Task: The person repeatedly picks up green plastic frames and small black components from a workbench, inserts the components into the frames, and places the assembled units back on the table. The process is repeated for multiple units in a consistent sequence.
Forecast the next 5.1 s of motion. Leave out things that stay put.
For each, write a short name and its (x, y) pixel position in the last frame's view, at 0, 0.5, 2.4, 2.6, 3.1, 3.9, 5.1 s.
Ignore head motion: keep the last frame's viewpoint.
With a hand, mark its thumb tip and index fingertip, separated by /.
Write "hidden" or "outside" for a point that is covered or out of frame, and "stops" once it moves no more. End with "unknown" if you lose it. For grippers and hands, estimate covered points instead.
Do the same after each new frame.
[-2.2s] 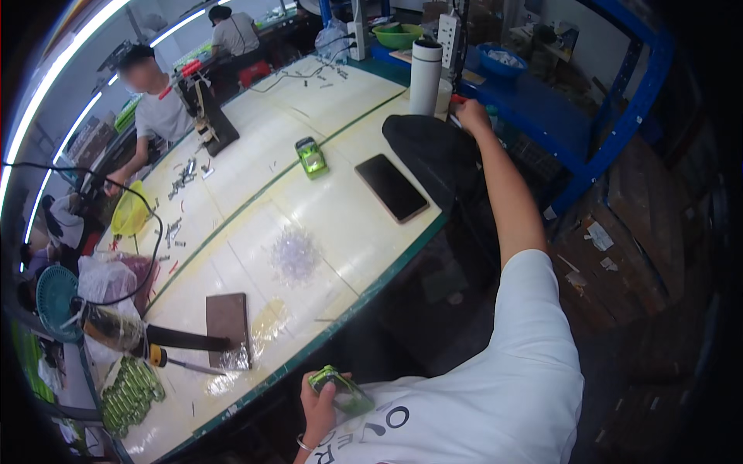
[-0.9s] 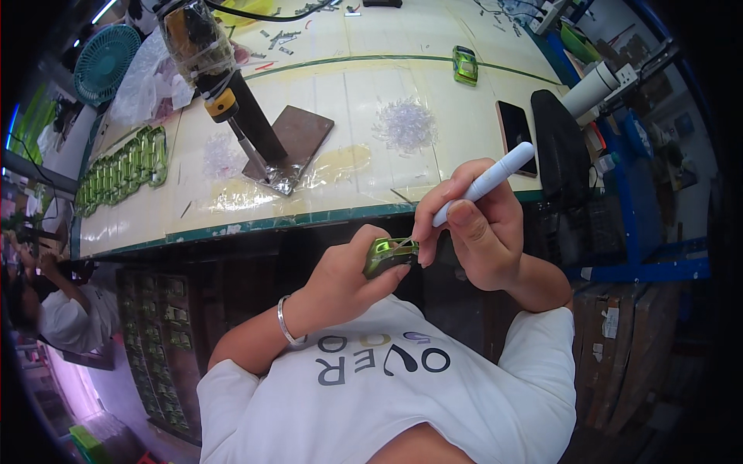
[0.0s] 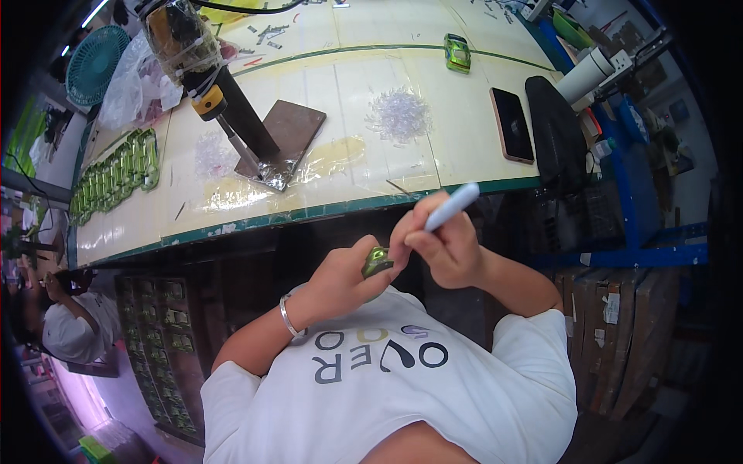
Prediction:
green toy car shell: (377, 261) (373, 277) (362, 245) (363, 247) (357, 252) (376, 267) (311, 298)
light blue pen-shaped tool: (450, 208) (424, 223) hidden hidden hidden hidden hidden
left hand: (388, 277)/(381, 260) (391, 271)/(384, 254) (203, 161)/(201, 159) (204, 158)/(201, 158) (203, 157)/(203, 156) (202, 159)/(197, 157) (289, 326)/(274, 307)
right hand: (412, 239)/(411, 225) (407, 245)/(407, 236) (358, 275)/(364, 211) (358, 276)/(364, 213) (354, 283)/(358, 221) (370, 294)/(380, 234) (321, 326)/(300, 265)

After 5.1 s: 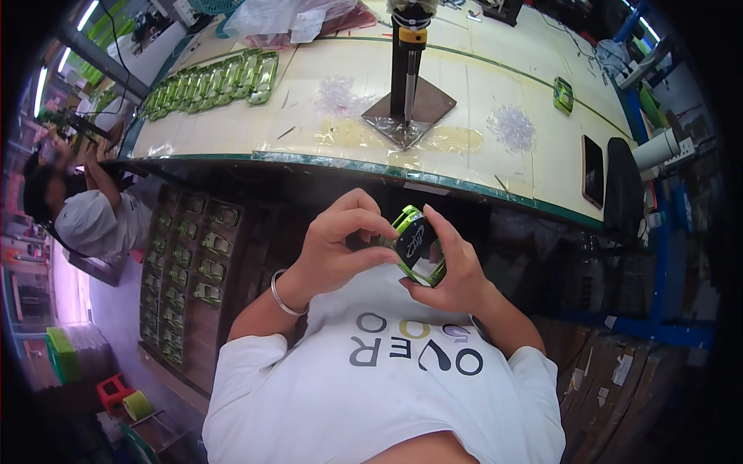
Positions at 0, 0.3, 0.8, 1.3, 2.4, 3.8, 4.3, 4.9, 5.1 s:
green toy car shell: (418, 246) (413, 248) (407, 241) (396, 241) (424, 189) (441, 179) (437, 181) (453, 166) (453, 165)
left hand: (395, 263)/(392, 238) (391, 267)/(393, 240) (381, 244)/(388, 221) (387, 237)/(384, 184) (417, 185)/(408, 138) (422, 161)/(414, 137) (407, 173)/(404, 144) (401, 227)/(390, 140) (403, 229)/(391, 138)
right hand: (410, 280)/(426, 209) (410, 280)/(418, 211) (405, 268)/(411, 196) (400, 265)/(401, 196) (444, 153)/(426, 136) (465, 147)/(423, 143) (452, 149)/(421, 143) (457, 135)/(412, 137) (458, 134)/(422, 137)

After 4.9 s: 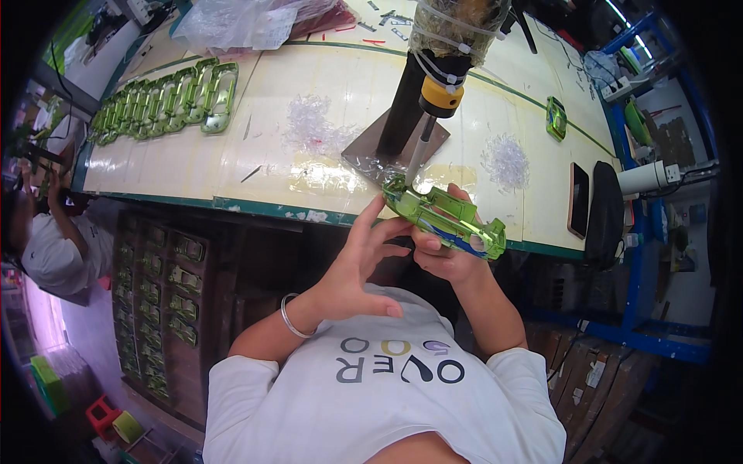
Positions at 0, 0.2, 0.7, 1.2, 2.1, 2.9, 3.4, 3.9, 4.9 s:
green toy car shell: (446, 217) (448, 218) (447, 215) (438, 235) (538, 120) (530, 100) (527, 95) (539, 80) (547, 84)
green toy car shell: (556, 118) (556, 118) (556, 118) (556, 118) (556, 118) (555, 91) (539, 84) (546, 70) (552, 76)
left hand: (401, 319)/(380, 194) (403, 319)/(381, 193) (405, 317)/(381, 193) (398, 301)/(388, 219) (368, 270)/(369, 260) (318, 276)/(317, 277) (324, 286)/(324, 287) (280, 228)/(277, 228) (228, 130)/(219, 111)
right hand: (455, 185)/(408, 193) (457, 187)/(421, 198) (456, 178)/(407, 187) (463, 208)/(423, 214) (543, 135)/(547, 119) (549, 89)/(560, 95) (535, 103)/(544, 90) (541, 90)/(556, 81) (551, 155)/(554, 154)

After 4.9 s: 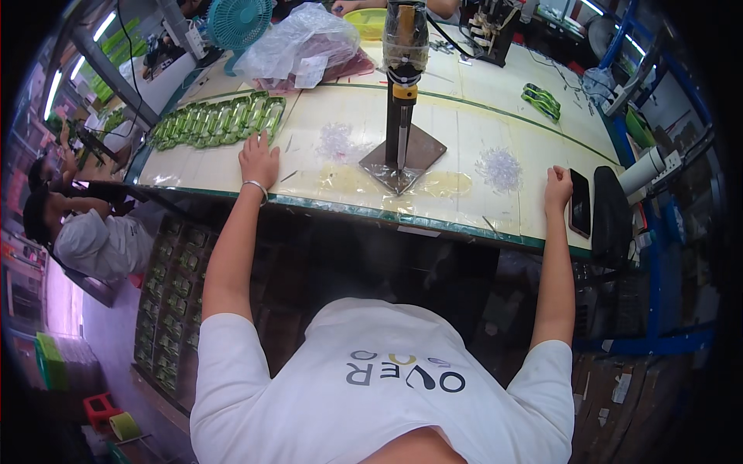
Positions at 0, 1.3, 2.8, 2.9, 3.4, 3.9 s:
left hand: (273, 149)/(267, 134) (281, 154)/(277, 138) (288, 155)/(292, 150) (291, 154)/(294, 149) (303, 147)/(302, 148) (297, 129)/(299, 125)

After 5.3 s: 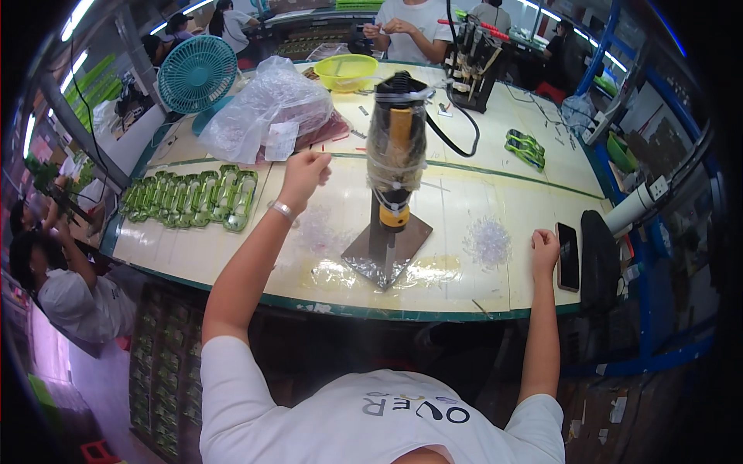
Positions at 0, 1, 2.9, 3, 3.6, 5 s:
green toy car shell: (240, 200) (240, 200) (350, 352) (356, 360) (422, 341) (422, 344)
left hand: (328, 157)/(328, 165) (390, 80)/(394, 83) (311, 347)/(319, 352) (320, 345)/(327, 352) (274, 242)/(276, 242) (267, 261)/(271, 251)

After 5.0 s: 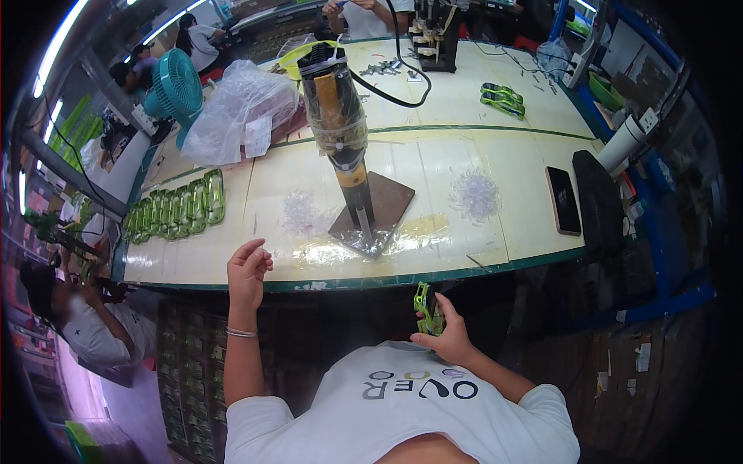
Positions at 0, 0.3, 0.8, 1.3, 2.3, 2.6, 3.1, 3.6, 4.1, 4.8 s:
green toy car shell: (428, 310) (421, 306) (411, 303) (406, 306) (401, 307) (394, 305) (367, 308) (362, 330) (368, 328) (387, 327)
left hand: (261, 250)/(263, 241) (283, 276)/(286, 263) (356, 315)/(356, 296) (372, 327)/(375, 310) (373, 332)/(375, 314) (377, 329)/(382, 309) (362, 304)/(369, 293) (356, 301)/(372, 300) (364, 305)/(377, 304) (374, 313)/(384, 312)
right hand: (413, 337)/(431, 295) (405, 337)/(419, 288) (399, 338)/(404, 285) (400, 338)/(402, 286) (402, 342)/(405, 291) (405, 338)/(408, 289) (393, 336)/(404, 292) (477, 227)/(479, 225) (447, 269)/(446, 271) (405, 309)/(406, 309)

